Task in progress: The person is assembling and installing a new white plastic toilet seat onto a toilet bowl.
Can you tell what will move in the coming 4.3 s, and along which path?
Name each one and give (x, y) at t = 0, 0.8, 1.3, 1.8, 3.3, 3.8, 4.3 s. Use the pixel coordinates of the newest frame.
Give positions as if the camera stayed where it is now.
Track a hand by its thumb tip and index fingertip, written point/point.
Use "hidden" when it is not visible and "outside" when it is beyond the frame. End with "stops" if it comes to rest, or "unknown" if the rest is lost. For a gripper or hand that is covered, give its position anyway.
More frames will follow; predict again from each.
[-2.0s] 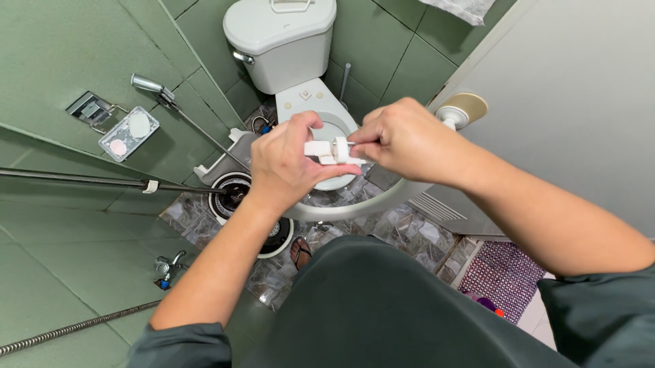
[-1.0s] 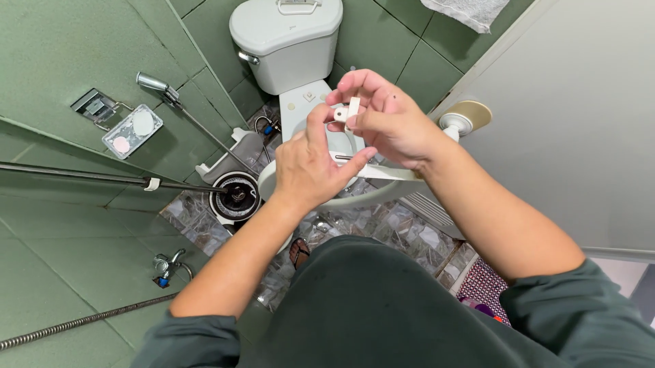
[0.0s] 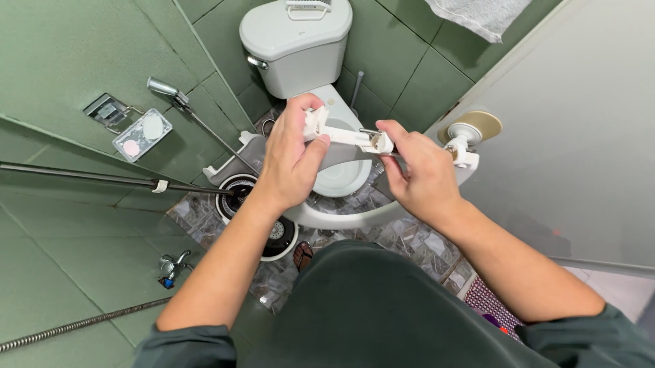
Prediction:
white plastic toilet seat: (363, 184) (374, 184) (376, 186) (374, 187) (365, 182) (307, 169) (248, 188)
white plastic hinge bracket: (315, 122) (327, 125) (344, 129) (347, 128) (328, 134) (290, 129) (206, 156)
metal hinge pin: (368, 132) (359, 134) (363, 138) (364, 138) (344, 144) (283, 140) (200, 166)
metal hinge pin: (446, 156) (457, 148) (460, 151) (455, 153) (459, 144) (391, 125) (297, 139)
left hand: (322, 135)/(313, 103) (328, 139)/(325, 99) (335, 140)/(341, 102) (336, 139)/(344, 96) (319, 146)/(324, 102) (275, 152)/(271, 135) (236, 179)/(195, 160)
right hand: (385, 157)/(380, 124) (383, 161)/(372, 123) (386, 164)/(376, 125) (381, 165)/(374, 126) (365, 169)/(357, 128) (312, 160)/(309, 135) (244, 179)/(222, 154)

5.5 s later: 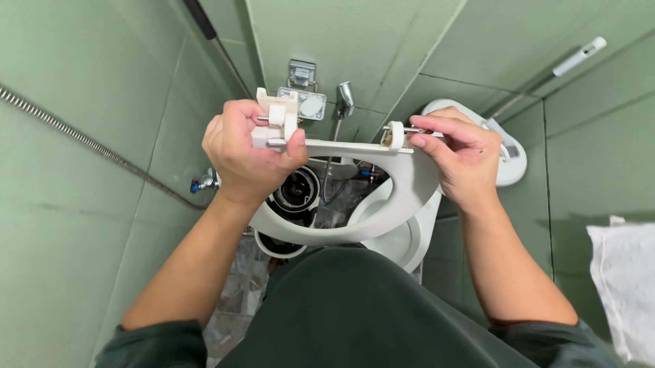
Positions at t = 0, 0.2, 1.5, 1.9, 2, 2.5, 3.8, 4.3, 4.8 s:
white plastic toilet seat: (343, 189) (334, 191) (51, 200) (42, 207) (44, 207) (56, 208) (358, 189) (367, 158) (365, 147)
white plastic hinge bracket: (277, 107) (273, 115) (9, 120) (14, 123) (18, 123) (28, 124) (360, 136) (368, 107) (357, 106)
metal hinge pin: (266, 119) (262, 127) outside (2, 136) (6, 136) (15, 135) (347, 140) (355, 112) hidden
metal hinge pin: (407, 129) (411, 124) (161, 93) (110, 141) (94, 146) (128, 154) hidden hidden hidden
left hand: (306, 128)/(262, 114) (304, 133)/(256, 125) (52, 142)/outside (53, 147)/outside (57, 148)/outside (68, 150)/(3, 131) (369, 164)/(341, 136) (386, 131)/(351, 107) (369, 126)/(342, 108)
right hand: (412, 140)/(414, 124) (411, 130)/(415, 119) (166, 89)/(168, 81) (119, 139)/(122, 130) (106, 141)/(101, 135) (135, 166)/(139, 160) unknown

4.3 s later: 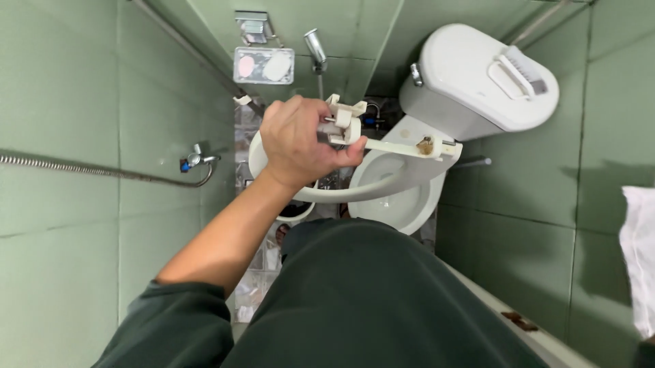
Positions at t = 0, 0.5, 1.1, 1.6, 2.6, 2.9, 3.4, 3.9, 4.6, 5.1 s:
white plastic toilet seat: (353, 169) (353, 144) (386, 116) (360, 127) (357, 112) (331, 147) (322, 187) (414, 262) (400, 293) (389, 292)
white plastic hinge bracket: (345, 111) (336, 100) (351, 97) (330, 115) (305, 66) (297, 53) (299, 89) (404, 175) (398, 200) (404, 205)
white plastic hinge bracket: (422, 138) (422, 138) (422, 138) (415, 133) (488, 95) (465, 147) (483, 211) (570, 318) (517, 300) (577, 339)
metal hinge pin: (332, 120) hidden hidden hidden hidden (281, 57) (278, 92) (384, 178) (377, 203) (382, 205)
metal hinge pin: hidden hidden hidden (398, 133) (410, 136) (418, 138) (425, 198) (524, 287) (494, 301) (473, 301)
left hand: (369, 134)/(327, 115) (353, 120)/(320, 105) (366, 115)/(340, 95) (347, 129)/(334, 114) (326, 100)/(290, 68) (316, 90)/(280, 53) (321, 133)/(277, 84) (415, 213)/(378, 169) (408, 241)/(371, 195) (410, 241)/(376, 199)

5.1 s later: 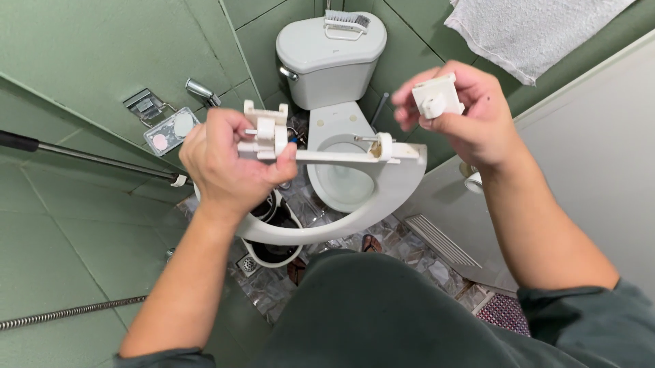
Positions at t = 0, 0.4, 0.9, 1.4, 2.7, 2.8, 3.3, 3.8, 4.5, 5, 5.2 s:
white plastic toilet seat: (322, 187) (316, 179) (314, 184) (328, 162) (322, 181) (321, 179) (329, 187) (321, 180) (396, 206) (418, 217) (412, 224)
white plastic hinge bracket: (265, 120) (251, 84) (254, 96) (267, 121) (245, 135) (246, 135) (255, 143) (238, 140) (363, 131) (372, 161) (365, 171)
white plastic hinge bracket: (437, 98) (407, 92) (419, 81) (424, 88) (376, 125) (376, 125) (357, 135) (334, 124) (439, 138) (431, 152) (419, 160)
metal hinge pin: (253, 132) (237, 96) (243, 108) (257, 131) hidden hidden hidden hidden hidden hidden hidden
metal hinge pin: (367, 138) (367, 112) (389, 107) (389, 132) (357, 135) (358, 136) (371, 143) hidden hidden hidden hidden
left hand: (298, 141)/(244, 130) (279, 108)/(227, 97) (282, 116)/(236, 107) (293, 138)/(253, 129) (365, 152)/(329, 137) (365, 154)/(329, 137) (369, 162)/(335, 144) (350, 151)/(318, 136) (326, 184)/(317, 169) (367, 244)/(345, 226) (363, 247)/(350, 230)
right hand: (418, 118)/(424, 100) (409, 104)/(404, 100) (411, 105)/(413, 89) (412, 96)/(424, 95) (387, 135)/(376, 129) (383, 137)/(374, 129) (374, 149)/(355, 128) (384, 190)/(381, 169) (451, 209)/(447, 201) (466, 202)/(460, 201) (457, 203)/(451, 202)

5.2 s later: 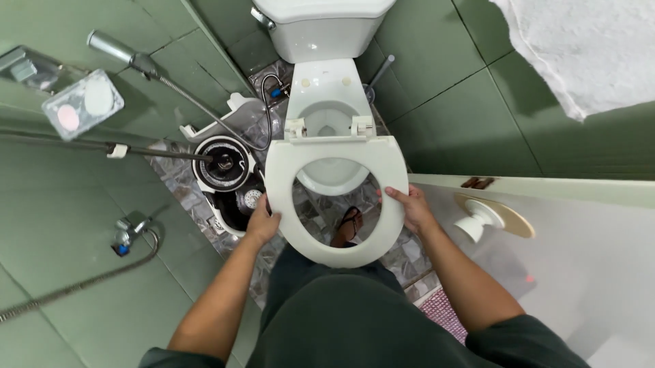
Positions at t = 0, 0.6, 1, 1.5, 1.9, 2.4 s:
white plastic toilet seat: (337, 199) (321, 163) (324, 150) (323, 144) stops
white plastic hinge bracket: (295, 127) (300, 107) (301, 97) (300, 92) stops
white plastic hinge bracket: (362, 125) (344, 105) (339, 93) (338, 88) stops
left hand: (280, 214)/(271, 191) (277, 169)/(275, 163) (283, 154)/(282, 151) (283, 147)/(280, 146) (284, 146)/(280, 146) (285, 136)/(282, 142)
right hand: (388, 189)/(385, 184) (360, 148)/(363, 147) (359, 132)/(362, 133) (360, 125)/(364, 125) (360, 124)/(367, 121) (361, 123)/(365, 127)

